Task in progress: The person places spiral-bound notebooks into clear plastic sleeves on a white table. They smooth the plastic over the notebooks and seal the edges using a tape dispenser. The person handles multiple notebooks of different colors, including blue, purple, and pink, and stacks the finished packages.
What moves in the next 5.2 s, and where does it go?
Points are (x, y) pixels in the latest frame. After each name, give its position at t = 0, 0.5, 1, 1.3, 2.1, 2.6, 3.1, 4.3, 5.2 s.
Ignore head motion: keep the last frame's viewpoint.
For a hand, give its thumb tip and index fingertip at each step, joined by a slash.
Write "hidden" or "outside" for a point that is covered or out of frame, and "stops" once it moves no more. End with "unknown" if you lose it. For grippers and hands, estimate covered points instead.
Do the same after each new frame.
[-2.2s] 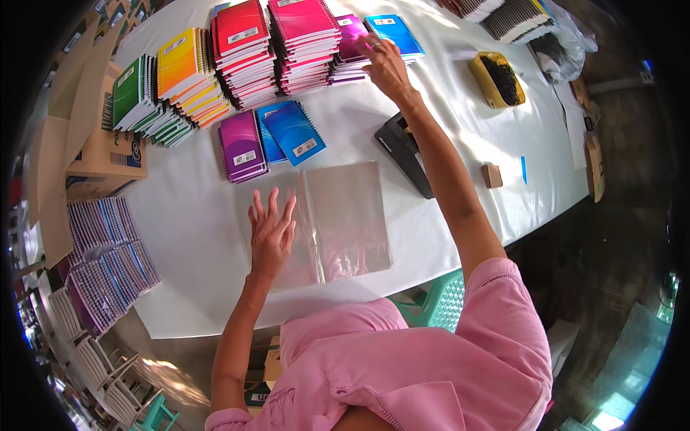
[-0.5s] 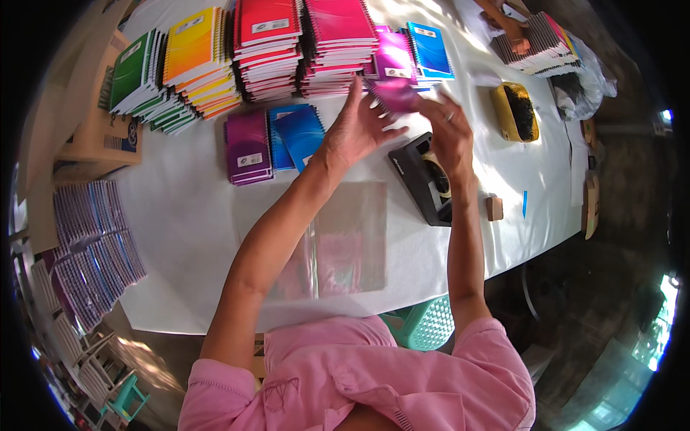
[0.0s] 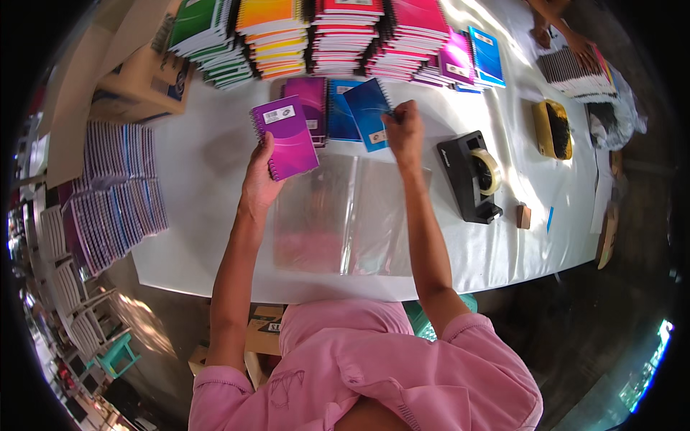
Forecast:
stack of spiral notebooks: (285, 137) (265, 155) (259, 164) (304, 173) (320, 122) (334, 169) (268, 146) (220, 133) (257, 119)
magenta spiral notebook: (285, 137) (253, 129) hidden hidden hidden hidden hidden hidden hidden
blue spiral notebook: (371, 113) (269, 159) (264, 164) (309, 134) hidden hidden hidden hidden hidden
purple spiral notebook: (307, 106) (307, 106) (285, 117) (307, 179) (353, 131) (318, 134) hidden hidden hidden
pink spiral notebook: (418, 14) (418, 14) (418, 14) (418, 14) (320, 122) (347, 177) (302, 157) (250, 174) (298, 143)
red spiral notebook: (349, 5) (349, 5) (349, 5) (349, 5) (349, 5) (327, 14) (261, 143) hidden hidden
yellow spiral notebook: (266, 11) (266, 11) (266, 11) (266, 11) (266, 11) (266, 11) (272, 0) (237, 102) hidden
green spiral notebook: (196, 20) (196, 20) (196, 20) (196, 20) (196, 20) (196, 20) (196, 20) (199, 133) hidden
yellow spiral notebook: hidden hidden hidden hidden hidden hidden hidden (244, 11) (263, 1)
left hand: (270, 133)/(289, 125) (241, 149)/(269, 137) (233, 149)/(260, 145) (269, 146)/(303, 142) (284, 96)/(320, 92) (290, 130)/(332, 128) (237, 143)/(257, 124) (178, 138)/(221, 110) (219, 114)/(250, 99)
right hand: (381, 115)/(395, 108) (297, 129)/(308, 121) (298, 114)/(290, 96) (340, 34)/(333, 17) (329, 28)/(318, 6) (380, 15)/(357, 4) (290, 27)/(274, 11) (229, 149)/(211, 144) (283, 29)/(271, 9)

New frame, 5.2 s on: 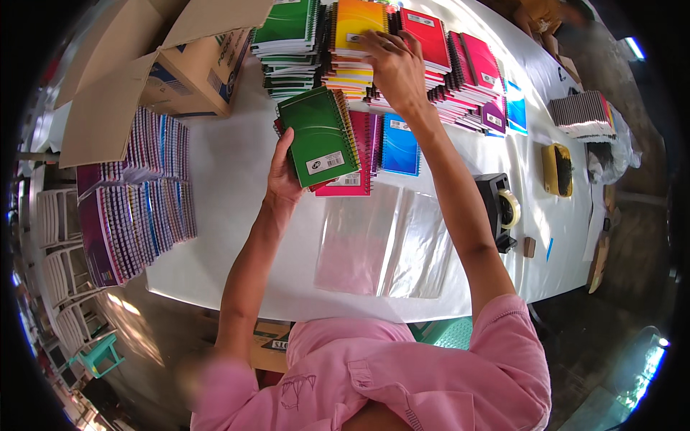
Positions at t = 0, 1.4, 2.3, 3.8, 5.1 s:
stack of spiral notebooks: (321, 141) (405, 208) (386, 234) stops
yellow spiral notebook: (359, 27) (384, 206) hidden hidden hidden
blue spiral notebook: (400, 144) (409, 211) hidden hidden hidden
left hand: (285, 128)/(313, 118) (358, 187)/(378, 184) (383, 260)/(370, 192) (374, 231)/(368, 225) (379, 244)/(366, 211)
right hand: (364, 58)/(357, 36) (439, 191)/(441, 146) (373, 266)/(407, 217) (392, 242)/(402, 242) (453, 271)/(456, 272)

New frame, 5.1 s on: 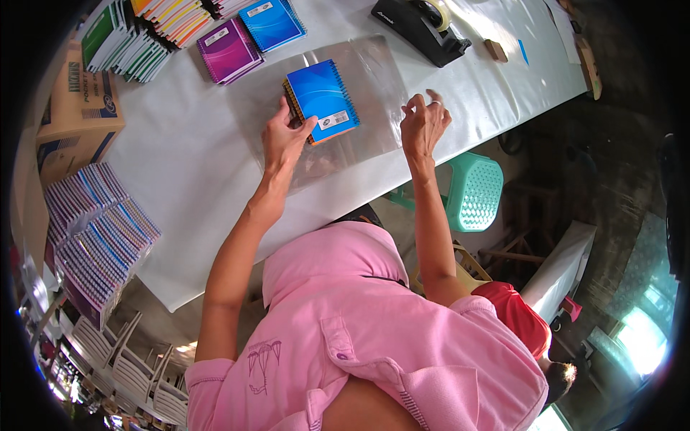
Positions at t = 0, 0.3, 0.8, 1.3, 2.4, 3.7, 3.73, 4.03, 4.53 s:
left hand: (314, 119)/(286, 98) (318, 118)/(286, 96) (314, 121)/(282, 99) (310, 121)/(276, 99) (348, 110)/(339, 110) (315, 107)/(278, 103) (314, 108)/(277, 104) stops
right hand: (415, 102)/(419, 101) (400, 108)/(402, 102) (404, 102)/(406, 97) (380, 108)/(391, 97) (359, 113)/(365, 88) (329, 48)/(320, 33) (337, 51)/(329, 35) (327, 72)/(312, 58) (337, 107)/(323, 103)

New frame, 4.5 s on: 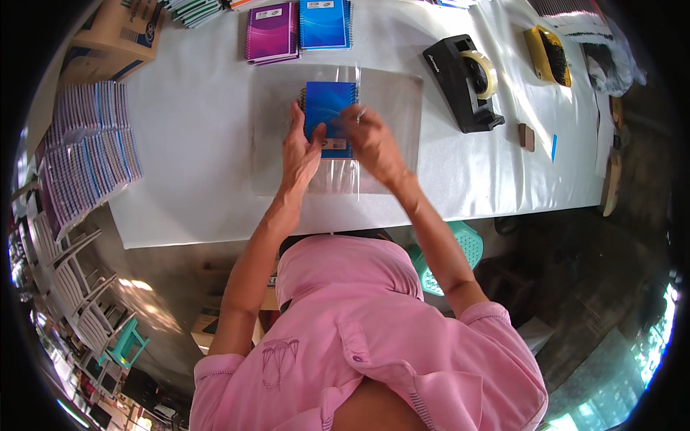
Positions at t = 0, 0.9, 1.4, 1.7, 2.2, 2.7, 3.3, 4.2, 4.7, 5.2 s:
left hand: (321, 122)/(296, 101) (280, 153)/(272, 131) (323, 194)/(322, 162) (307, 140)/(289, 120) (322, 128)/(307, 113) (306, 122)/(295, 66) (267, 129)/(275, 128) (314, 142)/(300, 126) (274, 145)/(273, 121) (299, 119)/(320, 59)
right hand: (347, 131)/(334, 122) (340, 139)/(332, 130) (313, 148)/(316, 139) (309, 150)/(322, 147) (316, 151)/(326, 150) (320, 156)/(327, 153) (309, 157)/(324, 152) (315, 162)/(326, 155) (319, 150)/(327, 151) (322, 152)/(323, 143)

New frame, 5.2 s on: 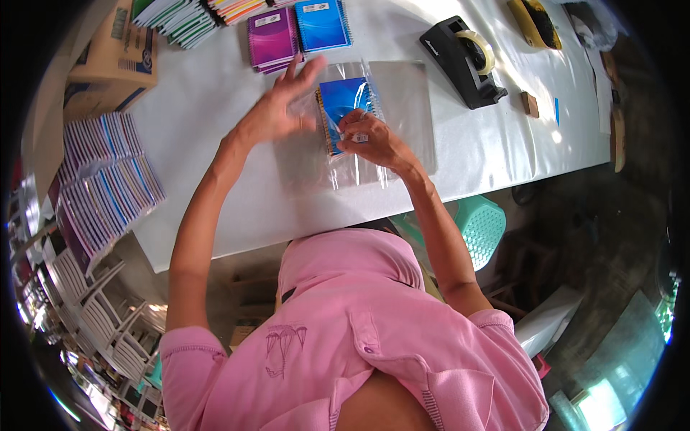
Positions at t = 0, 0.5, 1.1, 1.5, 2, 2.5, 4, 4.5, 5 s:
left hand: (314, 120)/(324, 61) (325, 121)/(348, 106) (329, 117)/(353, 107) (332, 112)/(363, 87) (328, 108)/(393, 72) (318, 111)/(375, 72) (341, 105)/(389, 71) (331, 113)/(389, 73) (350, 52)/(331, 10)
right hand: (342, 147)/(341, 139) (370, 143)/(361, 137) (359, 152)/(338, 144) (361, 151)/(340, 143) (358, 168)/(333, 162) (491, 102)/(492, 96) (334, 133)/(334, 117) (350, 132)/(367, 124) (412, 137)/(416, 141)

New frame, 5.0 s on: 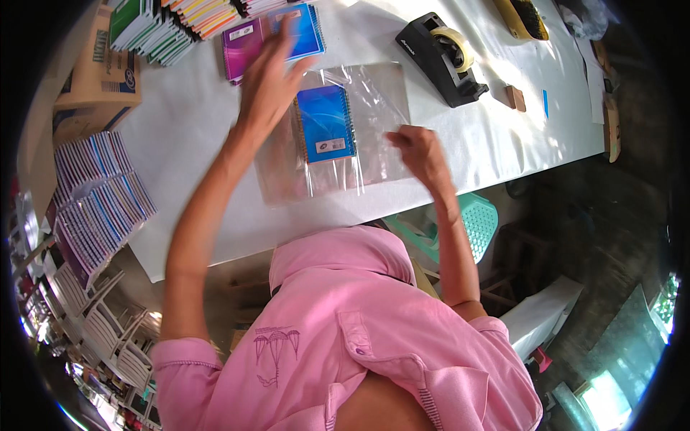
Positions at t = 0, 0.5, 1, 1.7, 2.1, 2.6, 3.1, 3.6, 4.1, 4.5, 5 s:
stack of spiral notebooks: (326, 124) (329, 129) (342, 138) (337, 135) (334, 139) (337, 131) stops
left hand: (319, 60)/(299, 18) (313, 139)/(299, 118) (320, 169)/(328, 117) (317, 166)/(323, 141) (324, 164)/(330, 137) (322, 150)/(332, 132) (328, 134)/(327, 106) (325, 131)/(317, 85) (316, 164)/(330, 137) (314, 157)/(332, 133) (315, 156)/(330, 133)
right hand: (392, 140)/(396, 144) (337, 135)/(351, 106) (356, 152)/(359, 105) (359, 169)/(362, 135) (352, 174)/(347, 140) (349, 161)/(351, 142) (345, 133)/(348, 109) (359, 120)/(361, 103) (354, 168)/(344, 138) (380, 167)/(375, 119) (365, 170)/(363, 133)

